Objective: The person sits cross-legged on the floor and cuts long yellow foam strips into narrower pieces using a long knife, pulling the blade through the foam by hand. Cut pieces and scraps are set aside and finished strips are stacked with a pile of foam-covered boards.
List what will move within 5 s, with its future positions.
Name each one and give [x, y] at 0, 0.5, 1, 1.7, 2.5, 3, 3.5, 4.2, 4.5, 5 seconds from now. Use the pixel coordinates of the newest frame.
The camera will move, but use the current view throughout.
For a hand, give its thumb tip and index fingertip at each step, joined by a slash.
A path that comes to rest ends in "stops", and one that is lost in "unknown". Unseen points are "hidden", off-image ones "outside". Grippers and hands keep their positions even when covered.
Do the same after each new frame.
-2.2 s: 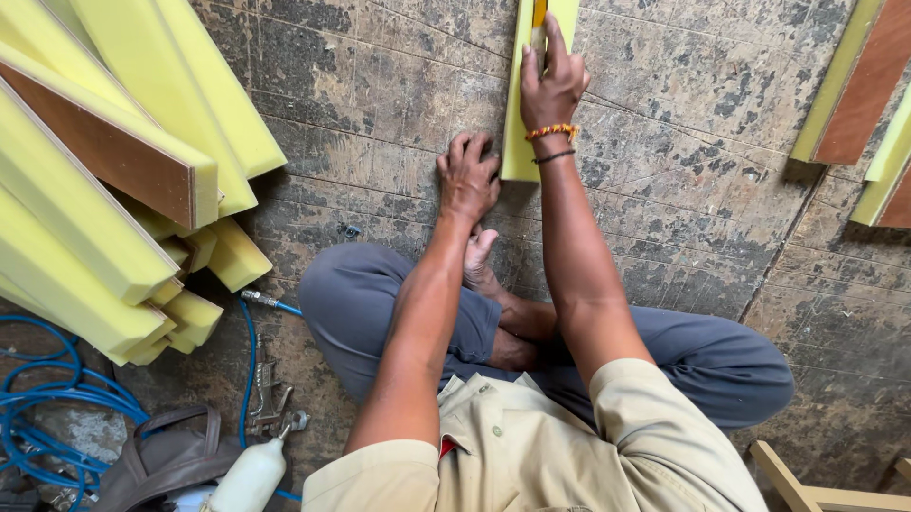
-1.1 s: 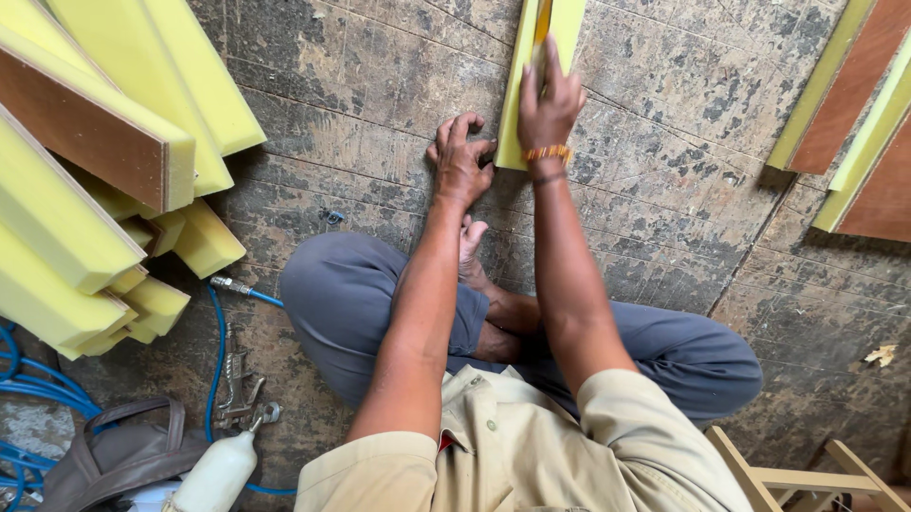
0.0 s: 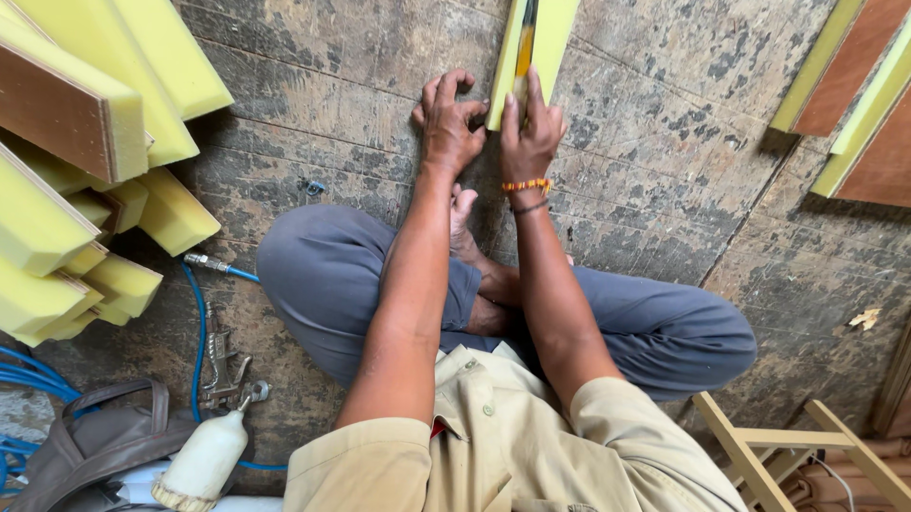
long knife with yellow taped handle: [528, 26] [526, 39] [528, 39] [522, 58] [511, 101] [501, 134] [500, 135] [623, 131] [625, 125] [490, 28]
yellow foam-covered strip: [541, 43] [541, 50] [541, 52] [540, 62] [537, 61] [534, 64] [532, 55] outside outside outside
long thin foam offcut: hidden hidden hidden hidden hidden hidden [498, 67] [379, 3] stops
left hand: [487, 126]/[488, 116] [492, 122]/[487, 114] [491, 115]/[488, 108] [494, 113]/[493, 107] [495, 112]/[492, 106] [492, 114]/[491, 101] [493, 88]/[485, 94] [550, 118]/[540, 41] [465, 46]/[523, 10] [576, 109]/[581, 46]
right hand: [510, 79]/[537, 40] [504, 116]/[531, 84] [510, 97]/[539, 62] [502, 124]/[529, 92] [491, 188]/[511, 160] [489, 221]/[508, 196] [488, 223]/[505, 198] [560, 233]/[576, 218] [552, 225]/[568, 217] [483, 158]/[498, 142]

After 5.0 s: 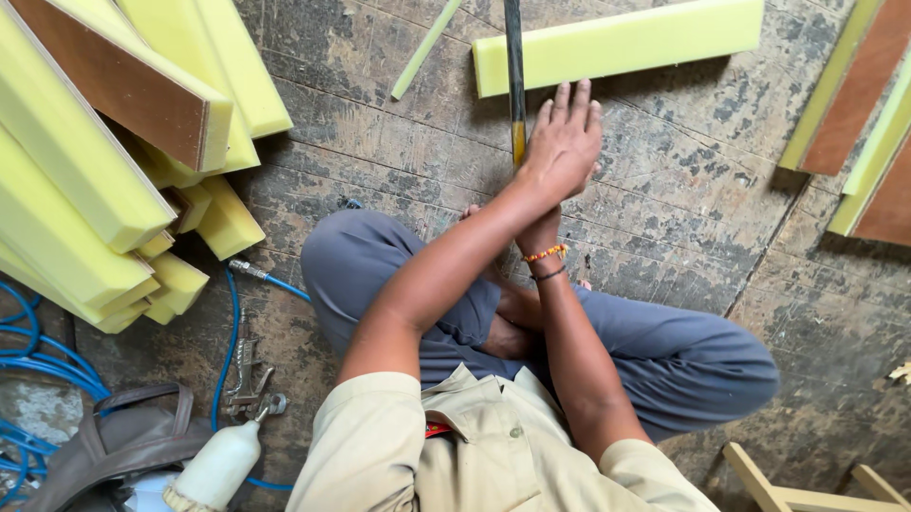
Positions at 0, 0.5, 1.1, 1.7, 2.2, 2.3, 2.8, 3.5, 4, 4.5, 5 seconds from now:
long knife with yellow taped handle: [515, 78] [499, 71] [497, 53] [500, 75] [486, 152] [485, 149] [473, 149] [568, 46] [569, 18] [569, 20] [563, 46]
yellow foam-covered strip: [619, 44] [623, 49] [624, 49] [626, 52] [621, 44] [620, 43] [566, 102] [573, 89] [558, 93] [548, 104] [549, 108]
left hand: [592, 145]/[596, 91] [548, 96]/[554, 66] [545, 112]/[551, 80] [549, 118]/[554, 85] [553, 96]/[560, 73] [541, 81]/[558, 46] [561, 85]/[579, 34] [565, 99]/[566, 78] [531, 227]/[528, 156] stops
right hand: [506, 191]/[520, 176] [502, 158]/[512, 142] [494, 116]/[519, 84] [501, 171]/[510, 162] [509, 243]/[519, 218] [512, 246]/[524, 214] [503, 246]/[511, 218] [544, 187]/[559, 166] [555, 81]/[577, 51] [556, 48]/[578, 16] [549, 104]/[569, 77]

